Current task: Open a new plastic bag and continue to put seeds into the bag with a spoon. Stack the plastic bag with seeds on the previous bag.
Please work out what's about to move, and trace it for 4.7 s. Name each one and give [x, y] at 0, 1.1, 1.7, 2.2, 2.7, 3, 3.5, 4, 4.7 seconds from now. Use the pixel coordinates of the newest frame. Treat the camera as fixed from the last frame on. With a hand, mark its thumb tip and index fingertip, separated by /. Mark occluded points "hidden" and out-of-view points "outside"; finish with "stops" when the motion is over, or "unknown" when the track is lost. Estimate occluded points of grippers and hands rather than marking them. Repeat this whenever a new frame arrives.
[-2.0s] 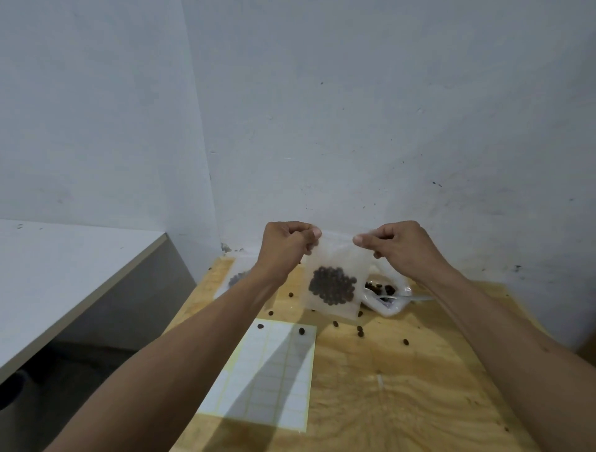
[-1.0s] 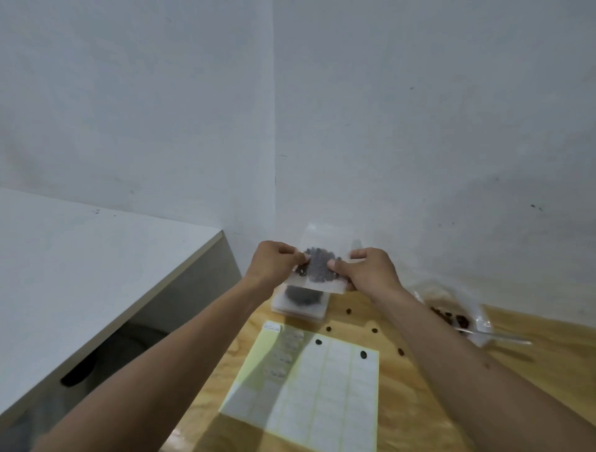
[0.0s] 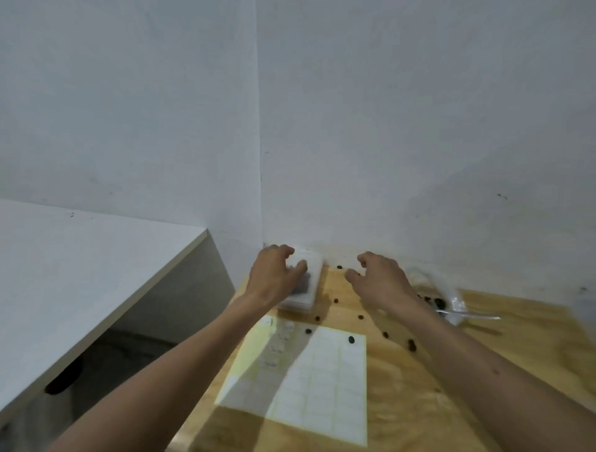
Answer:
small clear plastic bag: hidden outside [516, 284] [433, 238] [434, 268] [425, 248] [407, 265] [408, 276] [407, 282]
left hand: [304, 260]/[292, 249] outside/[566, 399] [481, 262]/[486, 264] [446, 241]/[423, 234] [410, 234]/[397, 260] [421, 220]/[413, 235] [429, 284]/[419, 227] [442, 300]/[426, 243] [435, 298]/[417, 248]
right hand: [348, 267]/[360, 258] outside [556, 237]/[550, 262] [443, 218]/[442, 236] [431, 232]/[446, 254] [432, 239]/[436, 252] [438, 258]/[436, 246] [431, 273]/[441, 277] [432, 268]/[434, 271]

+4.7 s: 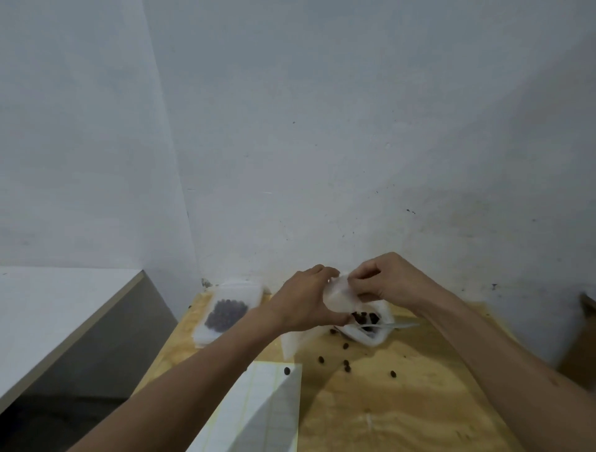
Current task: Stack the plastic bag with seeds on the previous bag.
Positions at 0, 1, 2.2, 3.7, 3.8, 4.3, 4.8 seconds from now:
small clear plastic bag: [328, 306] [335, 334] [305, 337] [298, 337] [298, 337] [298, 338] [318, 333]
metal spoon: [388, 325] [395, 322] [386, 297] [387, 317] [391, 308] [366, 283] [383, 311]
left hand: [354, 317]/[339, 269] [374, 304]/[362, 304] [341, 340]/[325, 306] [339, 325]/[320, 310] [342, 330]/[321, 301] [339, 333]/[321, 296] [359, 317]/[340, 304]
right hand: [347, 289]/[348, 292] [418, 294]/[430, 314] [417, 292]/[414, 305] [417, 311]/[410, 328] [419, 301]/[412, 319] [388, 269]/[391, 284] [401, 301]/[408, 315]

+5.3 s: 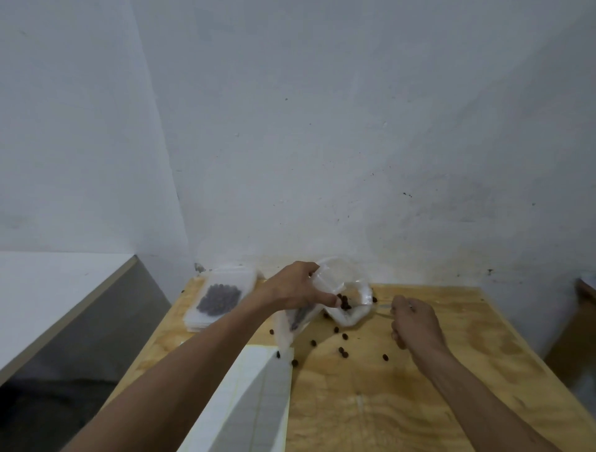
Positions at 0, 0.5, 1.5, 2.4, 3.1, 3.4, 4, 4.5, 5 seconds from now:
small clear plastic bag: [299, 316] [289, 321] [323, 313] [292, 317] [293, 325] [313, 334] [315, 321] [311, 320] [296, 323]
metal spoon: [376, 305] [383, 279] hidden [387, 287] [375, 293] [368, 303] [380, 314] [379, 313] [392, 293]
left hand: [341, 303]/[327, 287] [331, 313]/[320, 279] [367, 305]/[356, 266] [333, 309]/[323, 277] [331, 313]/[327, 285] [358, 330]/[346, 299] [355, 303]/[339, 300] [354, 304]/[340, 302] [338, 321]/[334, 294]
right hand: [397, 299]/[393, 316] [413, 269]/[411, 286] [401, 299]/[402, 330] [419, 278]/[416, 299] [391, 280]/[402, 296] [381, 285]/[391, 304] [397, 305]/[403, 330] [396, 308]/[393, 330] [422, 288]/[432, 300]

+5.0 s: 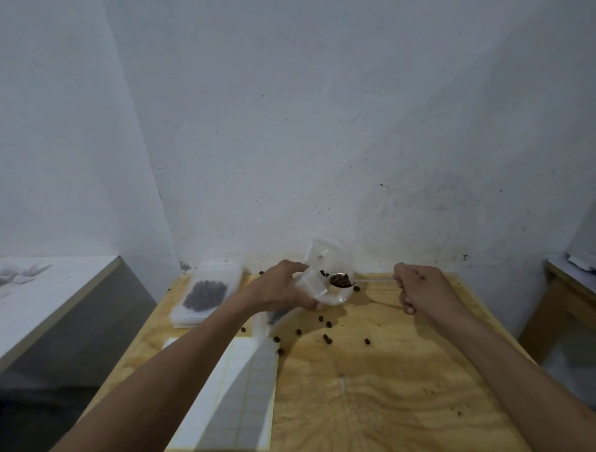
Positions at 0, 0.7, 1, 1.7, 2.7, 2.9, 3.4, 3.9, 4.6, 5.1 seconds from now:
small clear plastic bag: [280, 313] [284, 316] [289, 312] [295, 311] [282, 306] [279, 307] [283, 309] [293, 313] [306, 313] [292, 314]
metal spoon: [371, 279] [360, 272] [354, 289] [354, 289] [362, 282] [367, 268] [353, 258] [360, 281] [372, 288] [377, 273]
large open plastic supply bag: [331, 270] [331, 270] [341, 267] [352, 269] [369, 277] stops
left hand: [320, 309]/[317, 284] [324, 312]/[318, 285] [325, 308]/[322, 272] [331, 303]/[331, 269] [324, 293]/[312, 273] [319, 294]/[312, 273] [321, 297]/[315, 276] [333, 304]/[326, 280] [348, 303]/[337, 270] [336, 307]/[328, 283]
right hand: [398, 273]/[407, 284] [373, 263]/[386, 281] [369, 276]/[371, 302] [369, 273]/[366, 300] [382, 279]/[384, 301] [393, 261]/[400, 282] [374, 256]/[390, 272] [370, 273]/[378, 290] [388, 279]/[382, 302] [404, 261]/[418, 277]

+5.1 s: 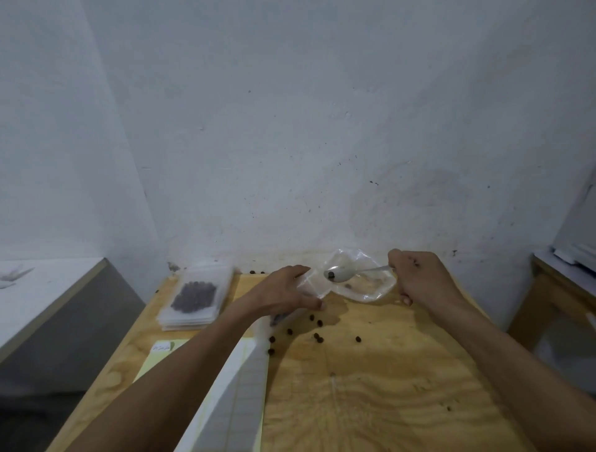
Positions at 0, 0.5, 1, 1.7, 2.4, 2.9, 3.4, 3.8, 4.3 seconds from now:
small clear plastic bag: [282, 314] [294, 300] [332, 285] [328, 268] [299, 269] [288, 274] [271, 263] [261, 253] [200, 267]
metal spoon: [367, 270] [367, 251] [429, 305] hidden hidden hidden [416, 312] stops
left hand: [327, 306]/[318, 281] [327, 275]/[315, 264] [358, 257]/[345, 246] [321, 220]/[357, 233] [287, 222]/[285, 226] [280, 223]/[282, 228] [260, 216]/[260, 221] [245, 204]/[246, 210] [169, 224]/[172, 229]
right hand: [393, 258]/[408, 274] [398, 254]/[395, 267] [437, 310]/[433, 312] [343, 276]/[339, 280] [309, 222]/[313, 216] [290, 227]/[294, 231] [295, 222]/[297, 228] [283, 208]/[293, 216] [227, 266]/[234, 258]

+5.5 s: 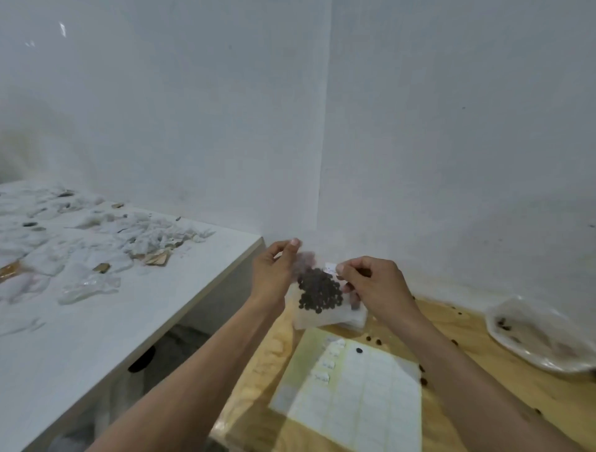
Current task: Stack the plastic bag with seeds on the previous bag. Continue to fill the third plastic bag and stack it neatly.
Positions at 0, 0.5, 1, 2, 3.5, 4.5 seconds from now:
small clear bag of seeds: [352, 316] [352, 316] [352, 316] [352, 316] [352, 316] [355, 281]
small clear plastic bag: [319, 289] [381, 279] [400, 270] [593, 305] outside hidden
small white sticker label: [331, 268] [376, 243] [392, 237] [571, 258] hidden hidden
left hand: [296, 242]/[301, 247] [364, 226]/[364, 230] [395, 239]/[388, 228] [560, 261]/[538, 259] outside [342, 265]/[335, 273]
right hand: [342, 266]/[339, 273] [386, 239]/[385, 244] [402, 232]/[421, 226] [557, 297]/[574, 280] outside [374, 283]/[373, 285]

